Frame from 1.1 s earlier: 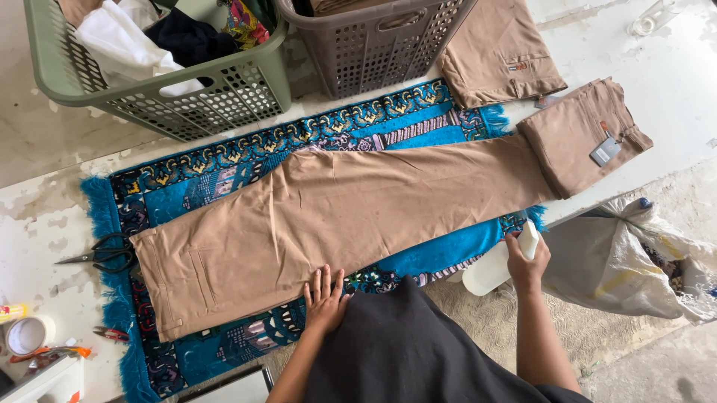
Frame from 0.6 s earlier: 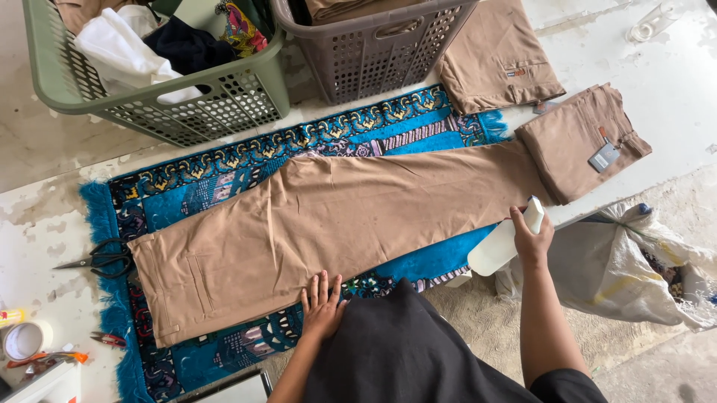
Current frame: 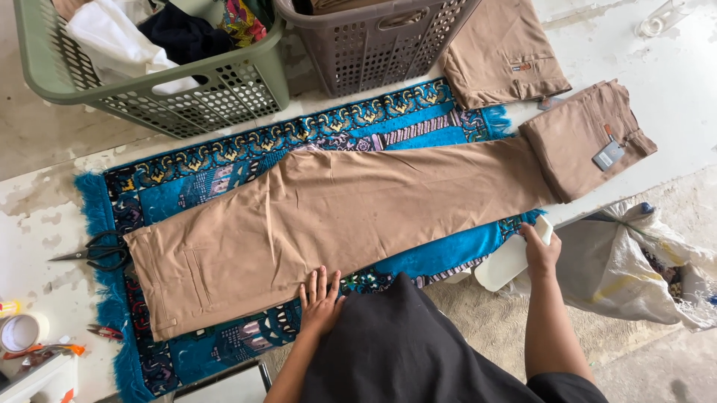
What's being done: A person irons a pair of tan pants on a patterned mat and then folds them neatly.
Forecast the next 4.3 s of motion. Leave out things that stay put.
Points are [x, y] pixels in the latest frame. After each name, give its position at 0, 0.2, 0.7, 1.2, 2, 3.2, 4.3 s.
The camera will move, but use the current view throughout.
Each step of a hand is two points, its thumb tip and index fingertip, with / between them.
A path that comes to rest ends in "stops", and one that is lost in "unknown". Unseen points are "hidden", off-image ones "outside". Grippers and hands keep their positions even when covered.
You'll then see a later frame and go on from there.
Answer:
white plastic spray bottle: [510, 259] [516, 255] [526, 223] [528, 205] [516, 265] [462, 295] [418, 286]
left hand: [346, 295]/[337, 271] [346, 295]/[337, 270] [346, 297]/[338, 272] [344, 296]/[336, 272] [346, 295]/[340, 271] [348, 297]/[340, 272] [340, 308]/[324, 279]
right hand: [524, 225]/[526, 229] [529, 226]/[533, 230] [531, 189]/[538, 193] [533, 175]/[538, 175] [524, 227]/[531, 237] [449, 271]/[452, 271] [402, 259]/[406, 257]

